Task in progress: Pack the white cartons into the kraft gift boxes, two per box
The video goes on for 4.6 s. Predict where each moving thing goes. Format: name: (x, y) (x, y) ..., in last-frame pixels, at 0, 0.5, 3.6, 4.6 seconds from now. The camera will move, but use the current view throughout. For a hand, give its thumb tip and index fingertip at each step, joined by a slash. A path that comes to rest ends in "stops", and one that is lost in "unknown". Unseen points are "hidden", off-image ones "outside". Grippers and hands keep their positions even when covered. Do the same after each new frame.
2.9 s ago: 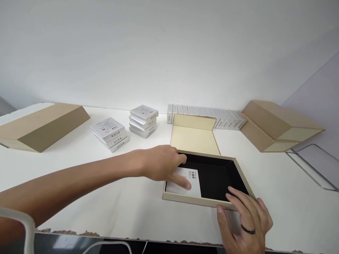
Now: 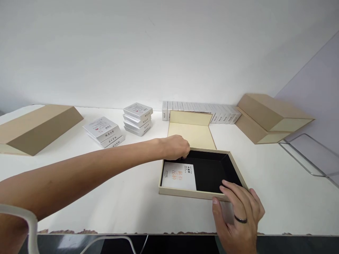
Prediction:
white printed carton: (101, 128) (101, 128) (118, 140) (191, 180)
left hand: (178, 152)/(179, 160) (176, 152)/(175, 159) (116, 154)/(113, 129) (197, 204)/(196, 175)

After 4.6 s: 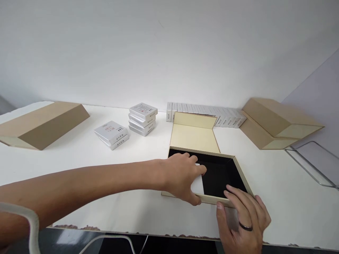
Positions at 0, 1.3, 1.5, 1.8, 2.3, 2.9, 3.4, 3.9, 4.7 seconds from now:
white printed carton: (195, 182) (183, 180) stops
white printed carton: (111, 131) (113, 133) (110, 134) (118, 134) (214, 181) (221, 189) stops
white printed carton: (115, 141) (115, 141) (115, 141) (115, 141) (115, 141) (115, 141) (115, 141) (90, 149) (208, 173)
left hand: (201, 207)/(200, 178) (102, 141)/(114, 131) (99, 142)/(107, 130) (107, 140)/(111, 126) (220, 198)/(209, 167) (233, 190)/(223, 177) (99, 154)/(121, 133) (91, 160)/(105, 140) (195, 182)/(199, 154)
right hand: (221, 201)/(224, 194) (221, 197)/(227, 194) (220, 198)/(226, 194) (221, 198)/(227, 195) (224, 203)/(238, 201) (223, 203)/(235, 203) (224, 205)/(233, 204) unknown

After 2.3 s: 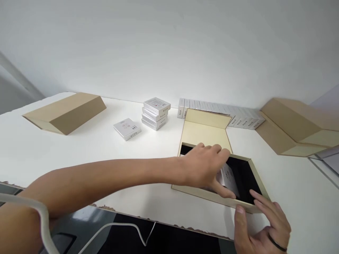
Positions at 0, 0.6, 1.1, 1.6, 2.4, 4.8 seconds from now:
white printed carton: (227, 180) (234, 188) (237, 189) (237, 189) (237, 189) hidden
white printed carton: (127, 128) (127, 128) (127, 128) (113, 135) (223, 171) (240, 185)
left hand: (233, 197)/(222, 166) (249, 191)/(237, 178) (115, 142)/(134, 125) (108, 148)/(120, 130) (209, 178)/(214, 151) (192, 122)/(186, 116)
right hand: (236, 203)/(253, 203) (235, 203)/(249, 204) (235, 205)/(245, 205) unknown

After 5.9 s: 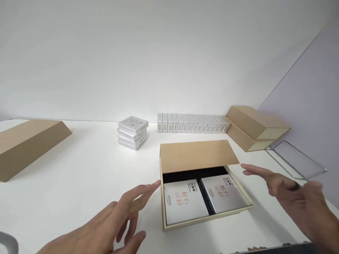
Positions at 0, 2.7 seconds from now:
kraft gift box: (202, 189) (196, 196)
left hand: (141, 227)/(151, 182) outside/(162, 186)

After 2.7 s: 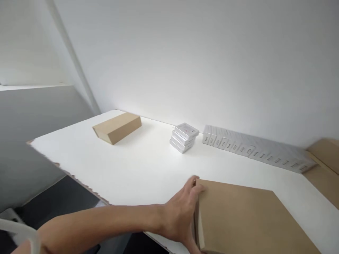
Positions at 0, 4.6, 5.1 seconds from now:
kraft gift box: (249, 221) (149, 99) (149, 99)
kraft gift box: (326, 153) (326, 153) (331, 187)

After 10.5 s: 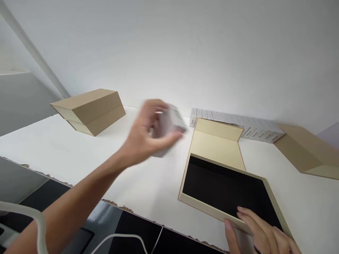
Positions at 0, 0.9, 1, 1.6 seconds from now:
white printed carton: (169, 128) (202, 190) stops
white printed carton: (150, 136) (150, 136) (150, 136) (204, 156)
left hand: (179, 134)/(169, 109) (174, 141)/(166, 129) (163, 141)/(153, 128) (215, 168)/(213, 140)
right hand: (232, 211)/(240, 211) (234, 215)/(241, 213) (234, 214)/(241, 214) (237, 216)/(242, 216)

